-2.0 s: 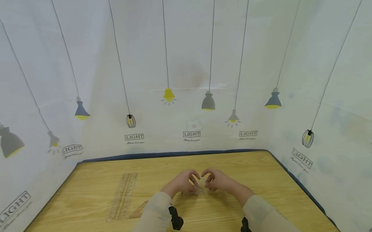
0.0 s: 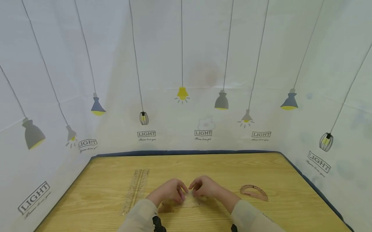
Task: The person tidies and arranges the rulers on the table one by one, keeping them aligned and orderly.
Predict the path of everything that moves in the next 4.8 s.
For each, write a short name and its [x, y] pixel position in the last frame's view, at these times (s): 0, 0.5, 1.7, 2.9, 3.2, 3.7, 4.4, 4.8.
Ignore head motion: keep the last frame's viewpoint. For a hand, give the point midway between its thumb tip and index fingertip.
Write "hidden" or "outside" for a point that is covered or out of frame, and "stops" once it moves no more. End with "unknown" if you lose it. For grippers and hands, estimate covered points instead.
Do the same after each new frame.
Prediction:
clear triangle set square: [190, 199] [190, 201] [191, 204] [198, 204] stops
left hand: [185, 194] [185, 195] [186, 198] [200, 185] stops
right hand: [191, 188] [193, 190] [194, 193] [206, 183] [208, 182] stops

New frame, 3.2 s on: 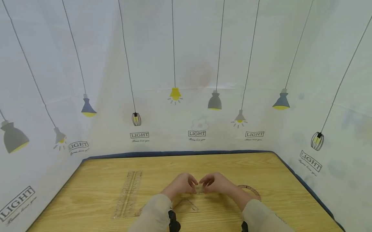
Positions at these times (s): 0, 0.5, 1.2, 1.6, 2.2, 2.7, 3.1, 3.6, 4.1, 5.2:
clear grey protractor: [199, 189] [200, 189] [201, 189] [201, 190] [200, 189] [204, 193] [209, 197] [212, 201] [212, 203] [214, 204]
left hand: [197, 185] [198, 185] [197, 185] [197, 186] [196, 184] [199, 187] [203, 192] [206, 196] stops
right hand: [201, 183] [202, 183] [202, 184] [203, 185] [203, 182] [207, 184] [212, 189] [214, 192] [215, 193] [215, 195]

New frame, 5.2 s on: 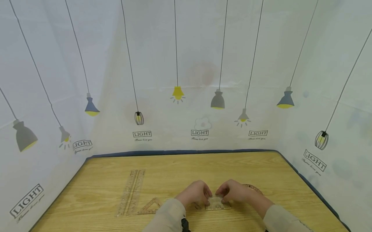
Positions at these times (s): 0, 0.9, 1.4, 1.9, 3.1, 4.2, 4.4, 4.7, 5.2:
left hand: [209, 197] [210, 197] [218, 191] [226, 186] [243, 186] stops
right hand: [218, 194] [218, 195] [224, 188] [235, 186] [253, 187] [252, 189] [252, 188] stops

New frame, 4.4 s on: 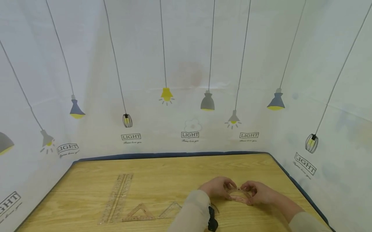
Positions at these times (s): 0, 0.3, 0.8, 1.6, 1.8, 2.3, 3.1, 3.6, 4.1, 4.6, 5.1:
pink protractor: [239, 196] [238, 195] [240, 197] [236, 203] [236, 205] [234, 205] stops
left hand: [232, 190] [233, 191] [233, 192] [228, 196] [226, 197] [223, 197] [222, 198] [223, 198] [223, 197] [216, 193] [203, 191]
right hand: [241, 192] [241, 191] [242, 190] [239, 193] [238, 195] [236, 195] [236, 196] [236, 197] [235, 195] [226, 192] [213, 190]

